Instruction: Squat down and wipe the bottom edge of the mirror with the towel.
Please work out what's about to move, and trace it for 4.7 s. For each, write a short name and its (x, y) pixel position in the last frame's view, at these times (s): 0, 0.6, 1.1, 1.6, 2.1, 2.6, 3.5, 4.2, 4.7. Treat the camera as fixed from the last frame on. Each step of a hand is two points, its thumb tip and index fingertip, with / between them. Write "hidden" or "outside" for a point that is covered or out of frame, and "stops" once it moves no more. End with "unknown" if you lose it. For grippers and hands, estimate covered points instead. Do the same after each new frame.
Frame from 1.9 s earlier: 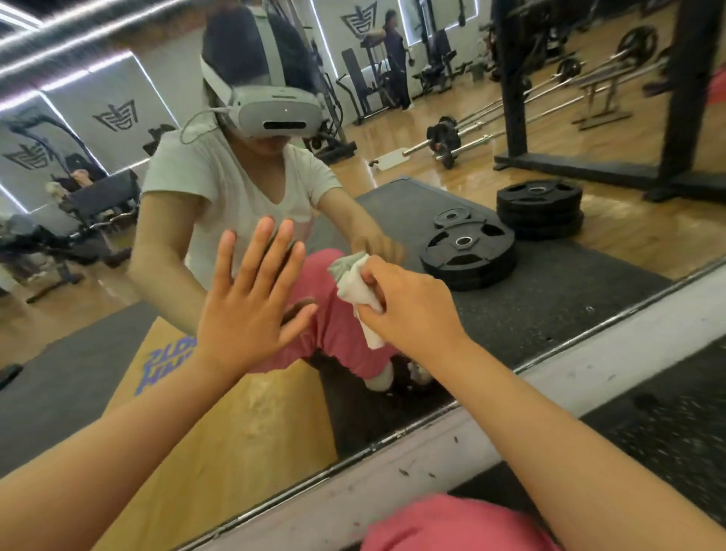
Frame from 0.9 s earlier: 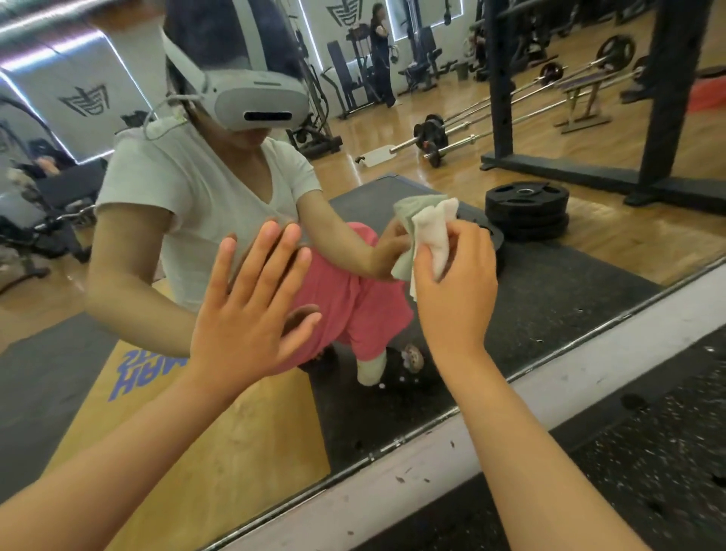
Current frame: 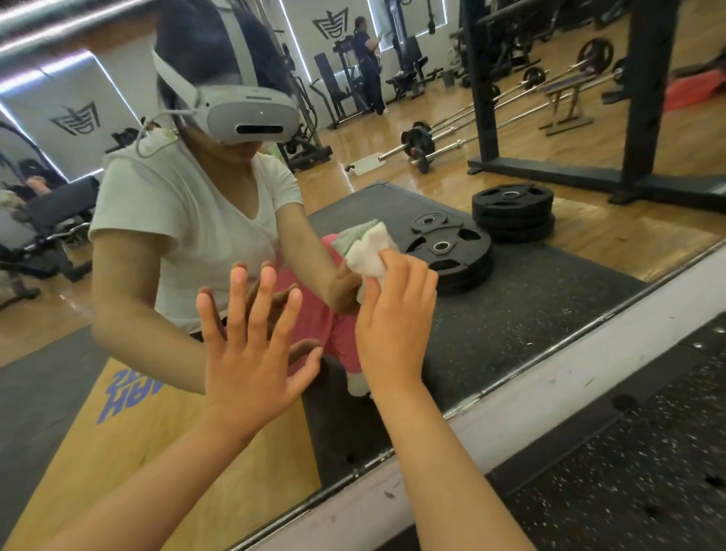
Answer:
white towel: (370, 253) (381, 202) (441, 158) (360, 192) (418, 265) (477, 242) (456, 251) (584, 170) (576, 199)
left hand: (316, 332)/(291, 278) (317, 330)/(291, 275) (315, 334)/(292, 277) (316, 331)/(289, 277) (316, 331)/(291, 278) (316, 333)/(291, 277) (440, 255)/(441, 206) (535, 149)/(535, 97) (537, 158)/(544, 106)
right hand: (370, 274)/(382, 253) (371, 224)/(389, 202) (428, 167)/(445, 151) (360, 217)/(373, 193) (408, 288)/(427, 266) (468, 256)/(486, 239) (447, 259)/(461, 242) (575, 187)/(596, 158) (571, 205)/(576, 189)

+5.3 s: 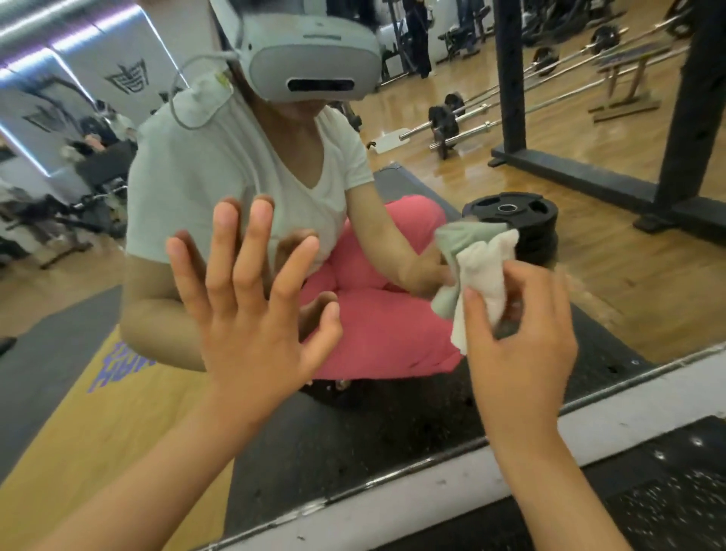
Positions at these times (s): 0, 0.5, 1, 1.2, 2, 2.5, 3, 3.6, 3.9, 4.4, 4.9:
white towel: (482, 276) (519, 264) (425, 280) (436, 272) (473, 280) (492, 277) (721, 154) outside outside outside outside
left hand: (325, 286)/(301, 227) (326, 287)/(304, 228) (322, 289)/(306, 224) (326, 263)/(321, 221) (437, 190)/(454, 110) (450, 187)/(452, 115) (662, 120)/(690, 35) outside outside outside outside
right hand: (468, 291)/(492, 274) (505, 273)/(519, 258) (414, 286)/(418, 274) (422, 283)/(432, 269) (451, 279)/(460, 268) (468, 274)/(480, 263) (719, 140)/(703, 144) outside outside outside outside

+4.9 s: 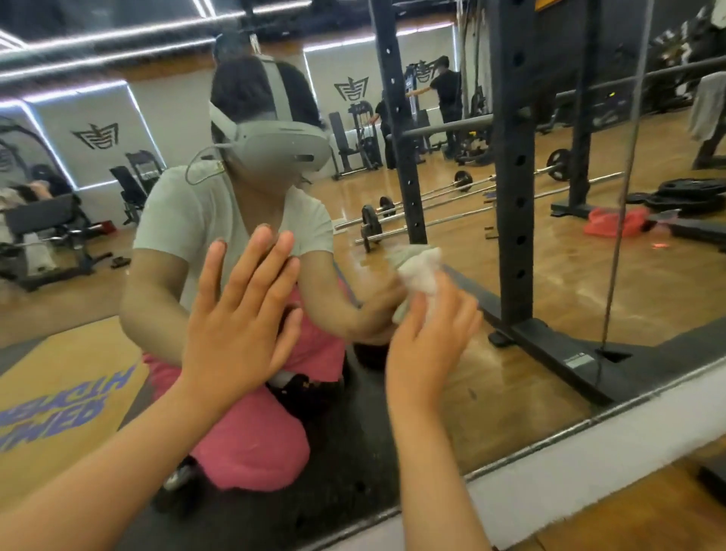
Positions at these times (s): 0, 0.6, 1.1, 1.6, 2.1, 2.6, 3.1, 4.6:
white towel: (421, 274) (398, 272) (367, 285) (397, 303) (452, 278) (547, 249) (573, 249) (592, 288)
left hand: (294, 294)/(288, 244) (289, 300)/(285, 249) (287, 300)/(284, 243) (370, 271)/(373, 220) (392, 270)/(374, 205) (420, 268)/(405, 220) (477, 265)/(480, 209) (481, 267)/(483, 212)
right hand: (421, 295)/(433, 269) (395, 289)/(414, 268) (368, 308)/(375, 279) (378, 302)/(388, 288) (442, 286)/(452, 271) (539, 253)/(552, 240) (564, 248)/(569, 239) (586, 282)/(600, 286)

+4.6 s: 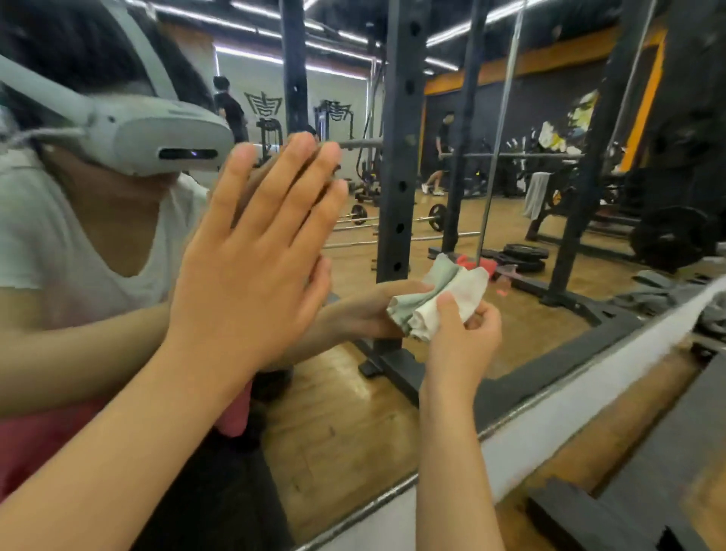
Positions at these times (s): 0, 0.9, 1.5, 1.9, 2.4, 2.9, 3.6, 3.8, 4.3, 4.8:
white towel: (455, 298) (468, 239) (440, 442) (435, 460) (456, 321) (432, 463) (443, 339) (420, 302) (428, 438) (422, 457)
left hand: (323, 242)/(331, 159) (322, 259)/(331, 178) (324, 260)/(331, 179) (325, 265)/(337, 176) (325, 264)/(336, 178) (325, 264)/(335, 179) (242, 369)/(258, 287) (209, 418)/(211, 325) (213, 416)/(213, 326) (217, 429)/(215, 329)
right hand: (449, 290)/(462, 295) (464, 247)/(477, 235) (439, 442)/(444, 439) (433, 465)/(441, 461) (456, 324)/(463, 320) (433, 462)/(439, 463) (439, 339)/(443, 343) (420, 296)/(424, 304) (429, 437)/(436, 435) (420, 451)/(431, 458)

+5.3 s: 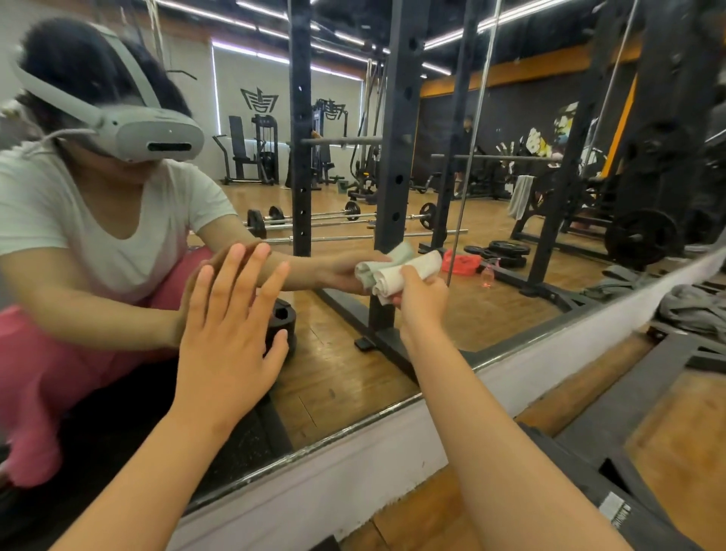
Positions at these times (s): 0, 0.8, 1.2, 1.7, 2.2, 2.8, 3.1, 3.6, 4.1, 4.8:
white towel: (407, 274) (408, 392) (404, 389) (386, 265) (371, 272) (375, 312) (372, 258) (392, 276) (396, 275) (385, 257)
left hand: (277, 326)/(273, 254) (265, 358)/(261, 264) (265, 358)/(261, 265) (270, 343)/(257, 269) (204, 350)/(199, 261) (212, 359)/(201, 260) (201, 360)/(198, 260) (253, 319)/(253, 249) (249, 295)/(235, 223) (226, 320)/(229, 243)
right hand: (407, 270)/(415, 268) (406, 395)/(410, 396) (393, 389)/(405, 391) (377, 262)/(384, 270) (368, 269)/(379, 264) (372, 309)/(382, 300) (373, 254)/(373, 254) (390, 267)/(400, 266) (393, 273)/(399, 267) (382, 248)/(391, 255)

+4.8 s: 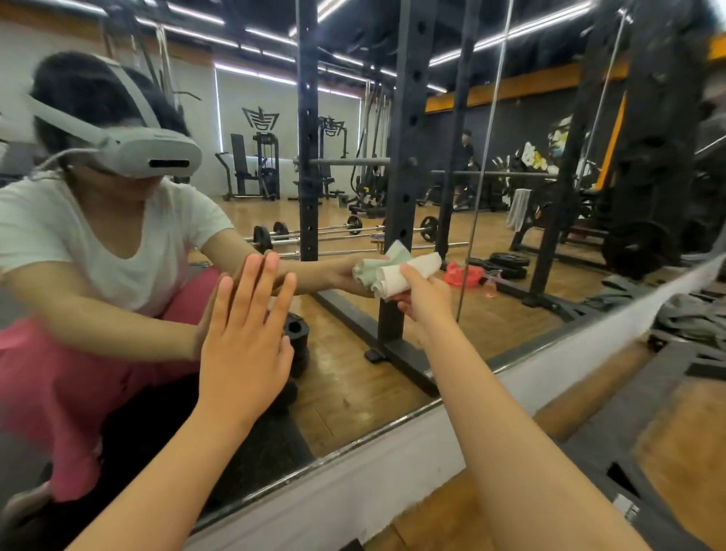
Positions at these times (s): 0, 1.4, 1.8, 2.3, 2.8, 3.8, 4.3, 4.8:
white towel: (407, 275) (420, 325) (406, 422) (423, 375) (432, 375) (397, 406) (404, 333) (396, 304)
right hand: (405, 268)/(411, 272) (417, 322)/(418, 322) (403, 420)/(410, 420) (419, 374)/(426, 380) (431, 369)/(436, 371) (392, 405)/(400, 404) (401, 329)/(408, 333) (398, 300)/(408, 292)

